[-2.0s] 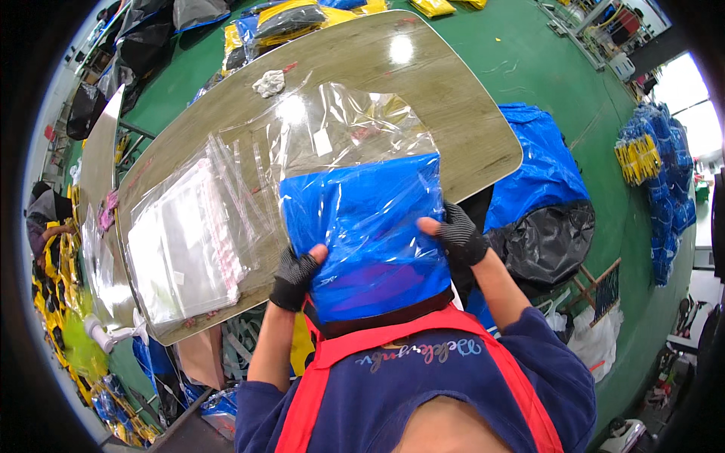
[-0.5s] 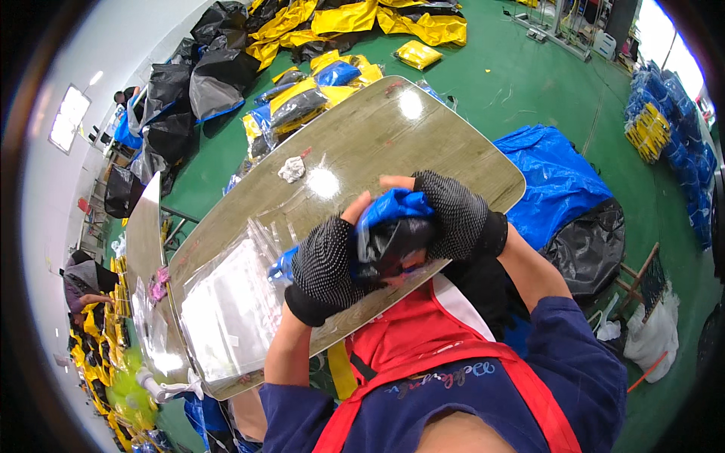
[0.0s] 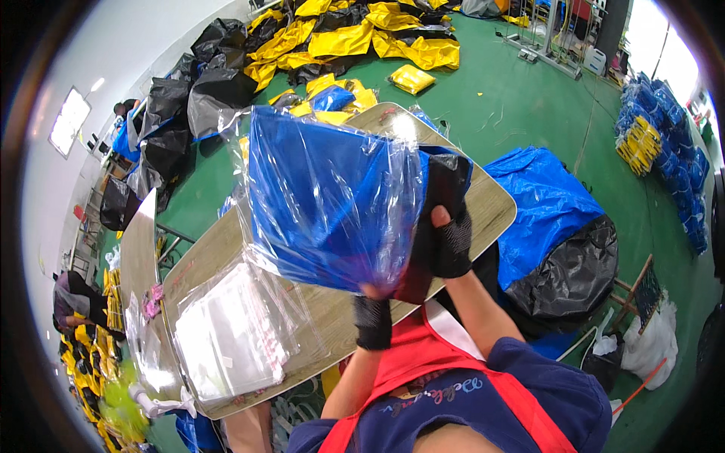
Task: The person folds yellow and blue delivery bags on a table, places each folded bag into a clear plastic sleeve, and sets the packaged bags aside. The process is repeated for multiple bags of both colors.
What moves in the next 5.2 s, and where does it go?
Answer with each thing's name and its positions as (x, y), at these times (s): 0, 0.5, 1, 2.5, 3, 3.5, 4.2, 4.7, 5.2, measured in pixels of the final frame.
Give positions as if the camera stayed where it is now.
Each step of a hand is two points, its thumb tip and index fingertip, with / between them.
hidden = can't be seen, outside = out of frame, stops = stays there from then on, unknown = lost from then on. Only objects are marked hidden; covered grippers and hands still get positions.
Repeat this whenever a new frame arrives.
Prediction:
folded blue and black delivery bag: (351, 210) (376, 246) (375, 256) (375, 233) (376, 232) (386, 226) (379, 293) (400, 317) (405, 321)
clear plastic sleeve: (323, 204) (370, 275) (375, 287) (359, 221) (369, 225) (384, 230) (369, 267) (390, 294) (395, 298)
left hand: (363, 285)/(365, 261) (333, 280)/(302, 245) (281, 264)/(287, 244) (364, 249)/(353, 242) (413, 285)/(396, 250) (311, 250)/(293, 211) (233, 230)/(252, 236) (331, 255)/(331, 253) (306, 235)/(320, 237)
right hand: (432, 210)/(437, 180) (452, 231)/(455, 186) (449, 212)/(446, 200) (401, 267)/(431, 210) (401, 267)/(419, 215) (467, 186)/(452, 180) (417, 138)/(410, 146) (401, 219)/(405, 218) (331, 233)/(333, 230)

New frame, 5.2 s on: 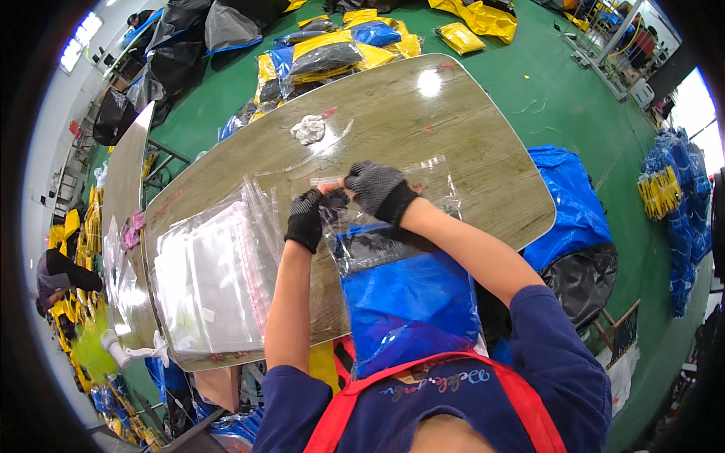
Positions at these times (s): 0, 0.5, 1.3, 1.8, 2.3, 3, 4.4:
folded blue and black delivery bag: (408, 297) (411, 295) (365, 298) (276, 286) (292, 48) stops
clear plastic sleeve: (402, 270) (406, 274) (366, 291) (279, 275) (294, 48) stops
large blue and black delivery bag: (571, 232) (571, 232) (571, 232) (561, 242) (557, 237) (551, 226) (358, 199)
left hand: (320, 183)/(335, 187) (311, 193)/(326, 194) (328, 206)/(346, 183) (304, 218)/(309, 212) (335, 175)/(341, 167) (322, 89)/(356, 118) (447, 198)/(449, 162)
right hand: (352, 188)/(354, 184) (528, 60)/(532, 63) (434, 234)/(425, 202) (492, 242)/(497, 235) (491, 237)/(489, 239) (412, 337)/(393, 315) (478, 173)/(492, 162)

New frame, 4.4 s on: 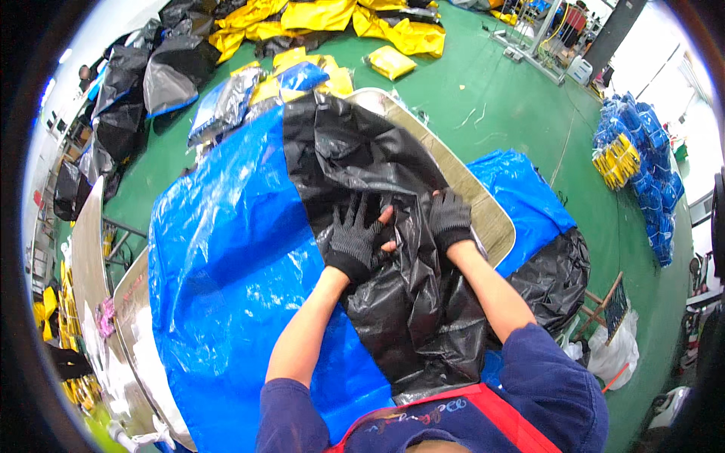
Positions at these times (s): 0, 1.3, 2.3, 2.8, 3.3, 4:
large blue and black delivery bag: (306, 266) (308, 252) (312, 295) (292, 306) (330, 329) (318, 351)
left hand: (395, 244)/(389, 206) (398, 244)/(392, 211) (391, 294)/(392, 257) (364, 258)/(360, 226) (172, 364)/(133, 348) (236, 356)/(224, 329)
right hand: (423, 207)/(435, 192) (396, 132)/(414, 89) (318, 95)/(344, 49) (454, 262)/(441, 247) (473, 248)/(458, 243) (415, 363)/(393, 317)

